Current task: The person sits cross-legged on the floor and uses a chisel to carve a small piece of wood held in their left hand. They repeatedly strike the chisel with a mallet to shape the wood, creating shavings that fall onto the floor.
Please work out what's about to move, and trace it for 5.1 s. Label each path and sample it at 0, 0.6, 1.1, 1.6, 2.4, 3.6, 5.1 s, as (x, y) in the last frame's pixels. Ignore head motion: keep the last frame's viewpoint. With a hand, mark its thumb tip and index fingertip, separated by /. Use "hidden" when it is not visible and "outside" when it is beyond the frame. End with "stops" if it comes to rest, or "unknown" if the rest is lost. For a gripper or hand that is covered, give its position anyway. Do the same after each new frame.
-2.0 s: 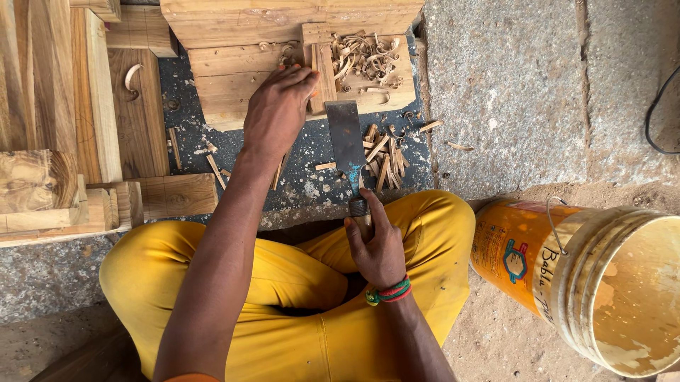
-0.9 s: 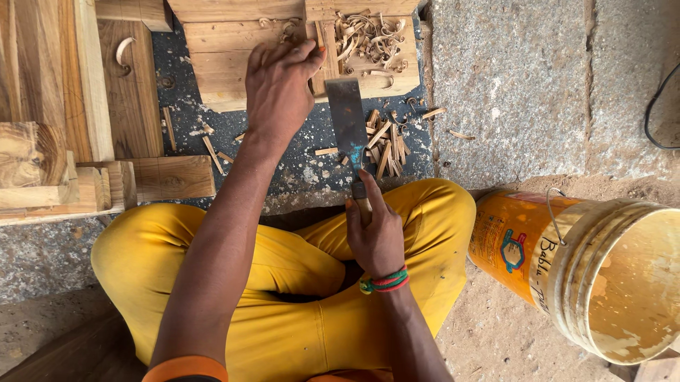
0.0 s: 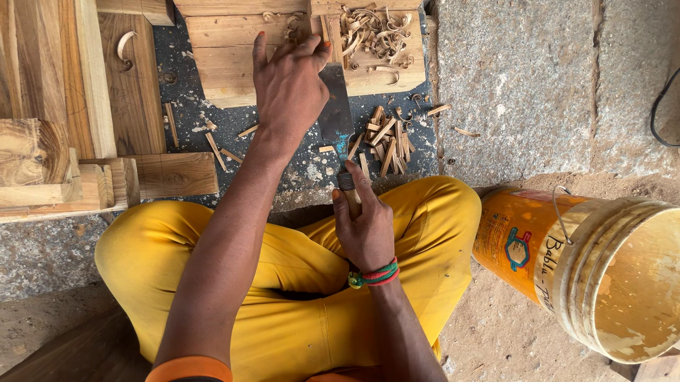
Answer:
right hand: (335, 191)/(349, 161) (336, 193)/(350, 161) (337, 193)/(349, 162) (338, 192)/(350, 163) (350, 185)/(356, 159) (340, 190)/(347, 160) (347, 188)/(355, 162)

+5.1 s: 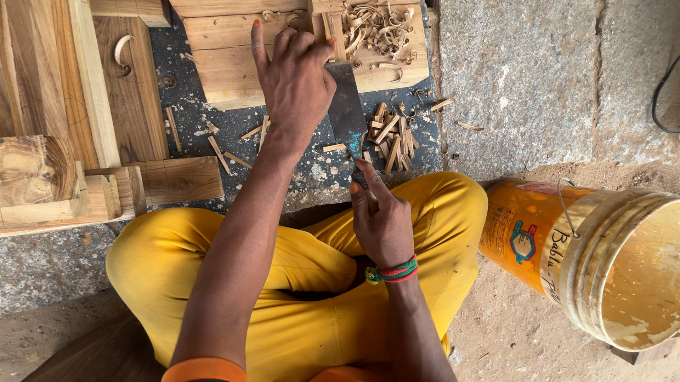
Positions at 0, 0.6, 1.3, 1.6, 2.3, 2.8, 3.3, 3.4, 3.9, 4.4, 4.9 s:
wide-bladed chisel with wooden handle: (353, 137) (353, 134) (328, 57) (365, 110) (353, 131) (344, 105) (338, 87) (364, 107) (378, 131) (365, 132) (361, 132)
left hand: (320, 62)/(328, 49) (341, 87)/(357, 69) (392, 86)/(392, 104) (316, 66)/(337, 64) (314, 70)/(327, 57) (326, 85)/(329, 70) (306, 68)/(326, 44) (306, 69)/(322, 43) (320, 73)/(330, 58) (316, 69)/(326, 51) (320, 66)/(326, 46)
right hand: (353, 186)/(360, 159) (349, 184)/(355, 158) (337, 141)/(344, 115) (361, 161)/(366, 134) (354, 189)/(365, 156) (338, 161)/(345, 126) (340, 144)/(348, 112) (357, 158)/(367, 132) (371, 182)/(381, 159) (362, 189)/(372, 158) (357, 190)/(370, 157)

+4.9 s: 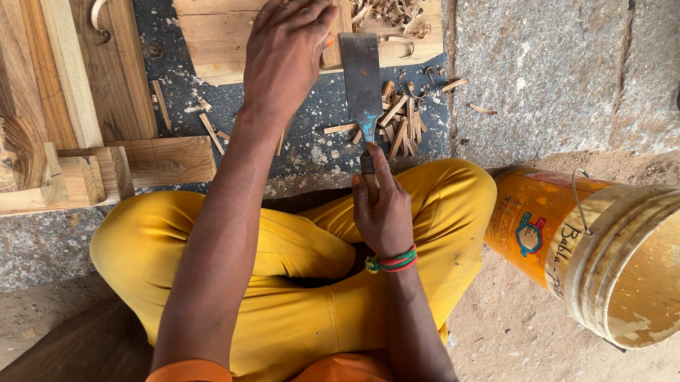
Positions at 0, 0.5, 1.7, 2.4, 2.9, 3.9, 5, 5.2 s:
wide-bladed chisel with wooden handle: (365, 115) (366, 115) (368, 115) (355, 120) (352, 116) (345, 53) (352, 118) (351, 118)
left hand: (323, 35)/(332, 12) (318, 36)/(334, 15) (324, 31)/(328, 15) (315, 46)/(333, 13) (318, 45)/(331, 14) (335, 44)/(338, 24) (313, 39)/(336, 8) (313, 40)/(336, 6)
right hand: (357, 178)/(373, 143) (357, 179)/(373, 145) (362, 179)/(376, 146) (353, 185)/(363, 151) (348, 182)/(359, 148) (331, 126)/(348, 84) (350, 181)/(360, 149) (350, 181)/(360, 150)

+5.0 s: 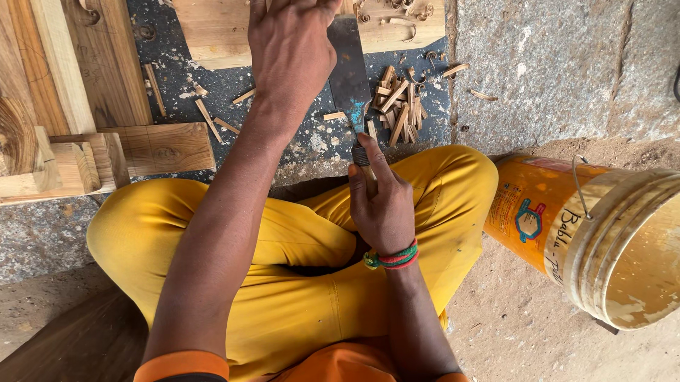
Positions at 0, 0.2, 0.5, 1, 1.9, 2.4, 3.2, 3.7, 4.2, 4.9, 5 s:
wide-bladed chisel with wooden handle: (354, 103) (354, 103) (354, 102) (352, 103) (353, 105) (353, 103) (356, 104) (354, 79) (332, 77) (399, 80) (384, 54)
thin wooden strip: hidden hidden hidden hidden hidden hidden outside (337, 2) stops
left hand: (312, 22)/outside (313, 23)/outside (315, 27)/outside (310, 22)/outside (317, 33)/outside (317, 31)/outside (318, 18)/outside (354, 87)/(350, 68) (332, 32)/(328, 42) (303, 24)/outside (310, 26)/outside
right hand: (352, 168)/(362, 135) (352, 168)/(363, 136) (351, 167)/(362, 135) (352, 165)/(359, 132) (350, 167)/(360, 136) (353, 165)/(362, 136) (357, 158)/(364, 131) (349, 160)/(358, 131) (326, 103)/(333, 69) (385, 134)/(401, 100) (375, 121)/(391, 85)

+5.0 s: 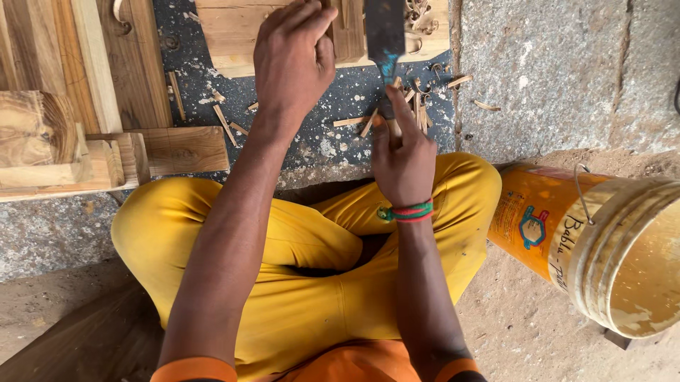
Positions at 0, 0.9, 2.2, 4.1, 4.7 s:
wide-bladed chisel with wooden handle: (387, 58) (375, 107) (370, 112) (337, 16) (358, 61)
left hand: (317, 34)/(329, 7) (329, 32)/(340, 15) (323, 35)/(330, 17) unknown
right hand: (379, 122)/(394, 88) (370, 167)/(388, 135) (367, 174)/(381, 136) (328, 67)/(339, 27) (346, 128)/(358, 82)

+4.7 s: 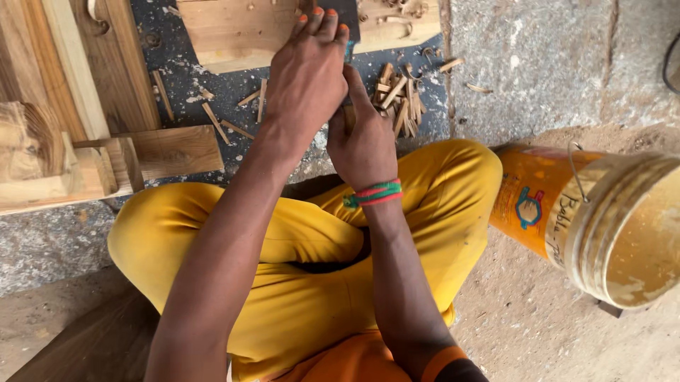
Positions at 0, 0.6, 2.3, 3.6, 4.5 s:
wide-bladed chisel with wooden handle: (350, 45) (379, 66) (372, 99) (350, 90) (351, 90)
left hand: (333, 58)/(338, 24) (290, 29)/(300, 10) (315, 22)/(317, 7) (309, 34)/(308, 41) (311, 33)/(310, 38)
right hand: (341, 111)/(351, 64) (374, 123)/(384, 89) (368, 156)/(380, 124) (352, 146)/(360, 115) (353, 145)/(360, 116)

